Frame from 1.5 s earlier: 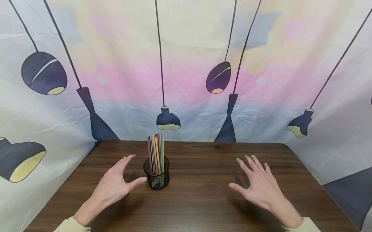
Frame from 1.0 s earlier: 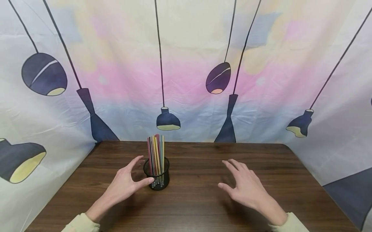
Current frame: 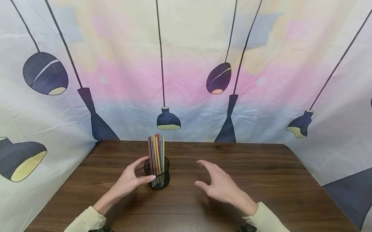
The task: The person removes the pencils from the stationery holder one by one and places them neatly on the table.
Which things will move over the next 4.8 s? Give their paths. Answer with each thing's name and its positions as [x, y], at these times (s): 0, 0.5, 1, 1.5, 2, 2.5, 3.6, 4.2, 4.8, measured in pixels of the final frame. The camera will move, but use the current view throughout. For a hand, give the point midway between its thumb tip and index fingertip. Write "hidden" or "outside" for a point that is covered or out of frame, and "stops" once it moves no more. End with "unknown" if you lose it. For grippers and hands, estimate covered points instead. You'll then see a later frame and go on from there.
yellow pencil: hidden hidden hidden [168, 158] [168, 158] [167, 159] [169, 158] [170, 156] [170, 150]
right hand: [192, 172] [179, 167] [167, 158] [163, 155] [162, 155] [160, 156] [161, 154] [162, 150] [163, 142]

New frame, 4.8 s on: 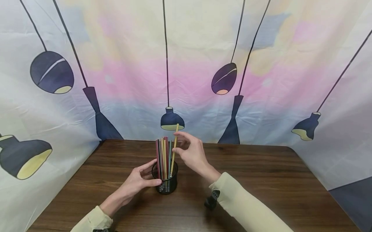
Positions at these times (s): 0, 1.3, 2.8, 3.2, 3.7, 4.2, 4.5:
yellow pencil: [174, 150] [197, 153] [198, 170] [197, 171] [196, 172] [194, 174] [194, 176]
right hand: [167, 142] [190, 145] [191, 160] [189, 161] [188, 163] [186, 165] [186, 168]

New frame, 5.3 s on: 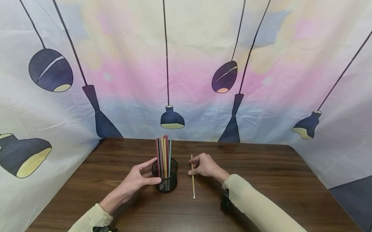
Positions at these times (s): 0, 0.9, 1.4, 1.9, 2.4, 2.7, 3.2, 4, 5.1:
right hand: [184, 169] [184, 170] [185, 171] [184, 171] [185, 168] [185, 167] [182, 164] [172, 158] [164, 156]

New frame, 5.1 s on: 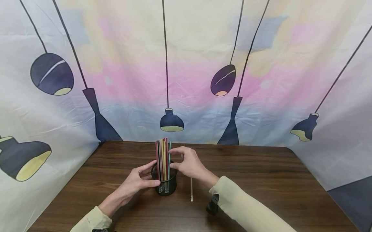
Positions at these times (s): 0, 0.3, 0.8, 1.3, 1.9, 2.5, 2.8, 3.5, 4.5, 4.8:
teal pencil: [170, 160] [170, 160] [169, 161] [170, 160] [169, 161] [171, 159] [172, 156] [174, 151] [187, 152] [191, 159]
right hand: [164, 159] [163, 158] [162, 159] [162, 158] [161, 158] [164, 151] [165, 148] [167, 141] [182, 138] [186, 144]

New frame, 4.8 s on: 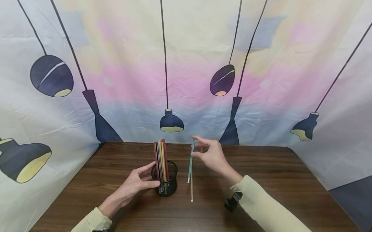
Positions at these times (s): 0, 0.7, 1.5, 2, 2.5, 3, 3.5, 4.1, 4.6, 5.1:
teal pencil: [191, 159] [200, 170] [199, 176] [198, 178] [197, 179] [195, 180] [196, 180] stops
right hand: [186, 145] [194, 158] [192, 166] [191, 168] [189, 171] stops

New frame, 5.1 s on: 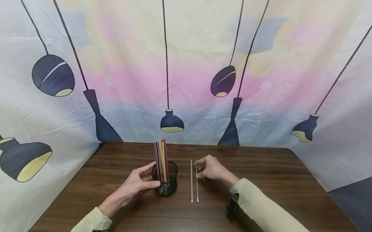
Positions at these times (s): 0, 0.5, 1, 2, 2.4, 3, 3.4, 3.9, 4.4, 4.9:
right hand: [190, 172] [189, 170] [180, 167] [164, 162] [163, 159] [160, 156] [160, 157] [161, 159] [160, 159] [163, 155]

